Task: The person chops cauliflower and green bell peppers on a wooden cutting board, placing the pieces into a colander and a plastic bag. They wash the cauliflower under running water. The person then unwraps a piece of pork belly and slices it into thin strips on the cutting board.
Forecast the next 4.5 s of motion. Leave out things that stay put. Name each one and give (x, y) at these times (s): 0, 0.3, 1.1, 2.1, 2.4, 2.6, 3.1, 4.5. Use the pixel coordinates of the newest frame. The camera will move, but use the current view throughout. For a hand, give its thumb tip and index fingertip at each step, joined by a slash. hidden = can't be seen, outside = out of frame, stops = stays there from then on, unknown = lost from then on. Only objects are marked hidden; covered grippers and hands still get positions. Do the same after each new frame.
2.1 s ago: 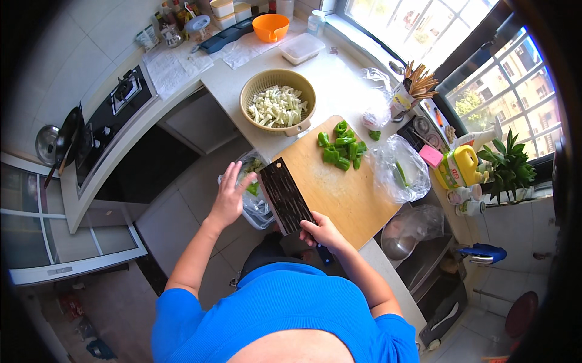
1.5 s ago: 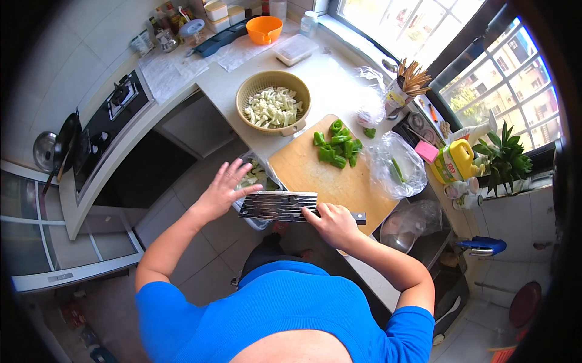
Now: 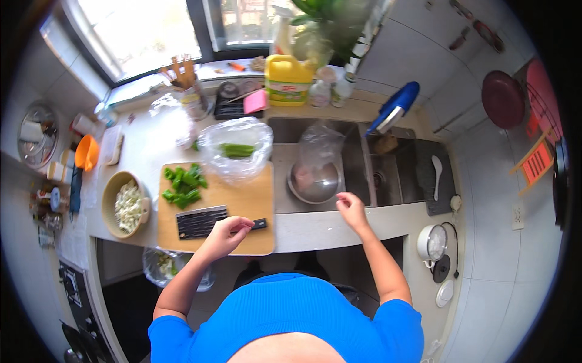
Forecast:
beige colander of cauliflower: (126, 205) (126, 205) (126, 205) (126, 205) (126, 205) (126, 205) (126, 205) (308, 185)
left hand: (247, 229)/(251, 225) (313, 196)/(315, 194) (333, 154)/(338, 154) (343, 155)/(346, 156) (338, 173)/(341, 168) (343, 186)/(346, 182) (327, 191)/(328, 189) (277, 210)/(280, 205)
right hand: (338, 201)/(337, 195) (388, 164)/(388, 161) (387, 136)/(385, 137) (355, 156)/(355, 154) (387, 133)/(389, 129) (384, 125)/(383, 120) (357, 187)/(345, 181) (395, 127)/(393, 124)

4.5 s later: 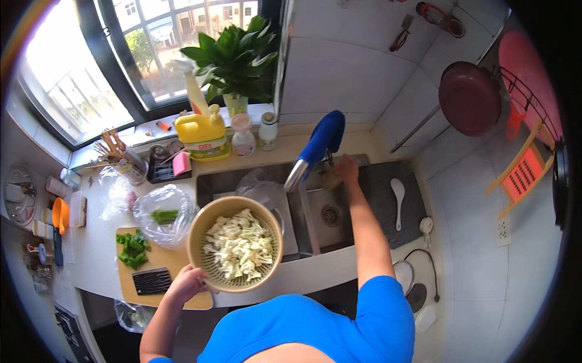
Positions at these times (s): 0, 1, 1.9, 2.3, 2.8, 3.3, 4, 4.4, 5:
beige colander of cauliflower: (236, 244) (268, 220) (268, 219) (267, 214) (264, 222) (266, 219) stops
left hand: (204, 274)/(210, 266) (252, 247)/(248, 242) (220, 230)/(230, 231) (226, 229)/(231, 223) (238, 247)/(243, 232) (240, 244)/(247, 231) (240, 244)/(248, 231) (240, 243)/(245, 228) (243, 243)/(247, 226)
right hand: (338, 157)/(337, 154) (270, 202)/(268, 201) (299, 237)/(296, 226) (298, 235)/(295, 225) (303, 222)/(304, 209) (251, 246)/(247, 232) (254, 246)/(247, 227) (258, 236)/(250, 220) (265, 241)/(267, 219)

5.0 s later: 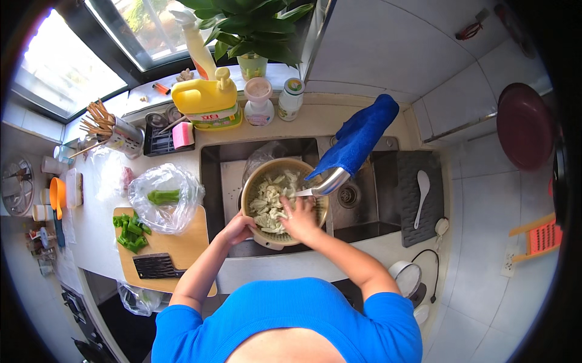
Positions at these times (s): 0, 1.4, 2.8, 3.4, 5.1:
beige colander of cauliflower: (285, 201) (284, 197) (279, 199) (259, 224) (93, 231)
left hand: (254, 225)/(259, 203) (254, 219)/(260, 203) (254, 224)/(256, 206) (240, 263)/(238, 240) (96, 250)/(102, 246)
right hand: (279, 221)/(283, 197) (300, 189)/(299, 185) (356, 135)/(357, 125) (328, 212)/(322, 209) (273, 238)/(271, 226)

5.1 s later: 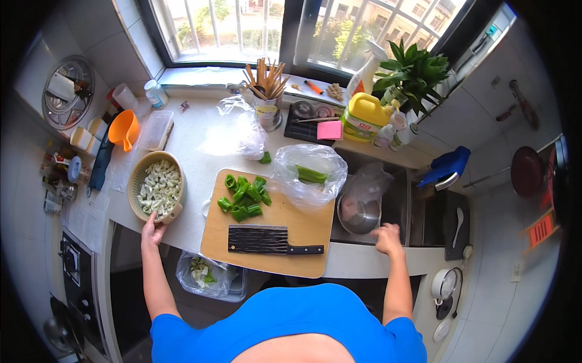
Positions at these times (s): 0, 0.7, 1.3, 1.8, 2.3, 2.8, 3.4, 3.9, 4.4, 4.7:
black-handled cleaver: (262, 240) (262, 240) (262, 240) (262, 240) (262, 240) (262, 240) (262, 240) (273, 242) (304, 246) (305, 233)
crumpled plastic bag with pinkish contents: (236, 132) (232, 130) (217, 130) stops
flat green pepper piece: (265, 158) (265, 158) (265, 158) (264, 158) (251, 176) (260, 181) stops
green pepper chunk: hidden hidden hidden hidden hidden hidden (288, 208) (271, 216) (249, 220) (283, 229)
left hand: (152, 209)/(158, 209) (253, 155)/(263, 146) (246, 169)/(247, 154) (262, 163)/(262, 152) (244, 180)/(254, 172) (262, 202)/(269, 193) (287, 218)/(290, 204) (261, 215)/(272, 214) (252, 227)/(244, 218) (282, 235)/(278, 230)
right hand: (375, 232)/(374, 223) (346, 248)/(344, 241) (351, 247)/(349, 241) (337, 248)/(334, 242) (342, 252)/(340, 246) (339, 250)/(336, 244) (326, 252)/(323, 242) (299, 254)/(295, 247) (337, 273)/(338, 255) (332, 273)/(329, 259)

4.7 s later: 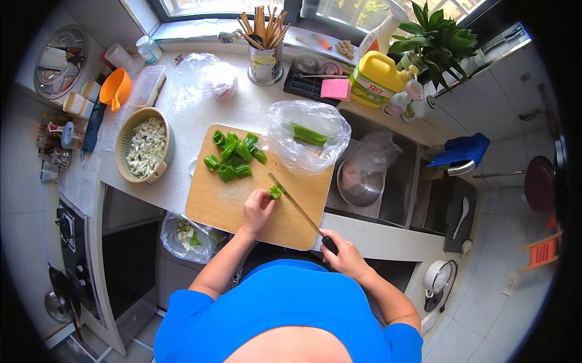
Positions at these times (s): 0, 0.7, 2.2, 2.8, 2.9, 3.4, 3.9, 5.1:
black-handled cleaver: (294, 202) (284, 206) (322, 180) (314, 184) (309, 184) (290, 209) (271, 193) (315, 189)
green pepper chunk: (218, 138) (218, 138) (216, 137) (232, 158) (269, 183) (278, 194) (279, 193) hidden
left hand: (273, 200)/(268, 193) (271, 200)/(271, 195) (219, 155)/(218, 141) (236, 159)/(237, 150) (264, 188)/(266, 183) (276, 208)/(277, 201) (275, 209)/(275, 203) (225, 151)/(221, 143)
right hand: (322, 250)/(321, 233) (314, 246)/(315, 231) (335, 231)/(336, 218) (329, 233)/(330, 221) (325, 234)/(324, 222) (311, 244)/(316, 234) (288, 228)/(294, 219) (333, 233)/(335, 226)

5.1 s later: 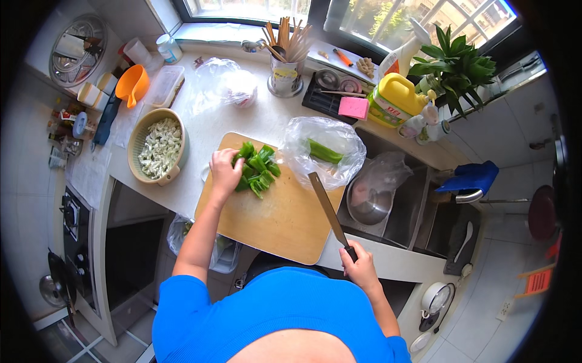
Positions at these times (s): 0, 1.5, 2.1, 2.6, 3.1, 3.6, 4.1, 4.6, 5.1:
black-handled cleaver: (327, 208) (320, 206) (295, 227) (279, 215) stops
clear plastic bag with green pepper: (322, 152) (322, 152) (322, 152) (316, 150) (325, 130) (306, 184) (190, 227) (182, 222) (213, 223)
left hand: (241, 160)/(237, 152) (255, 183)/(249, 178) (263, 178)/(262, 161) (293, 140)/(283, 117) (294, 107)/(296, 99) (259, 176)/(254, 127) (172, 225)/(173, 213) (153, 224)/(155, 215) (187, 233)/(187, 230)
right hand: (340, 251)/(342, 244) (333, 250)/(332, 245) (321, 255)/(322, 240) (338, 181)/(356, 174) (361, 151)/(362, 143) (310, 162)/(304, 146) (174, 211)/(156, 203) (188, 220)/(172, 205) (200, 220)/(199, 213)

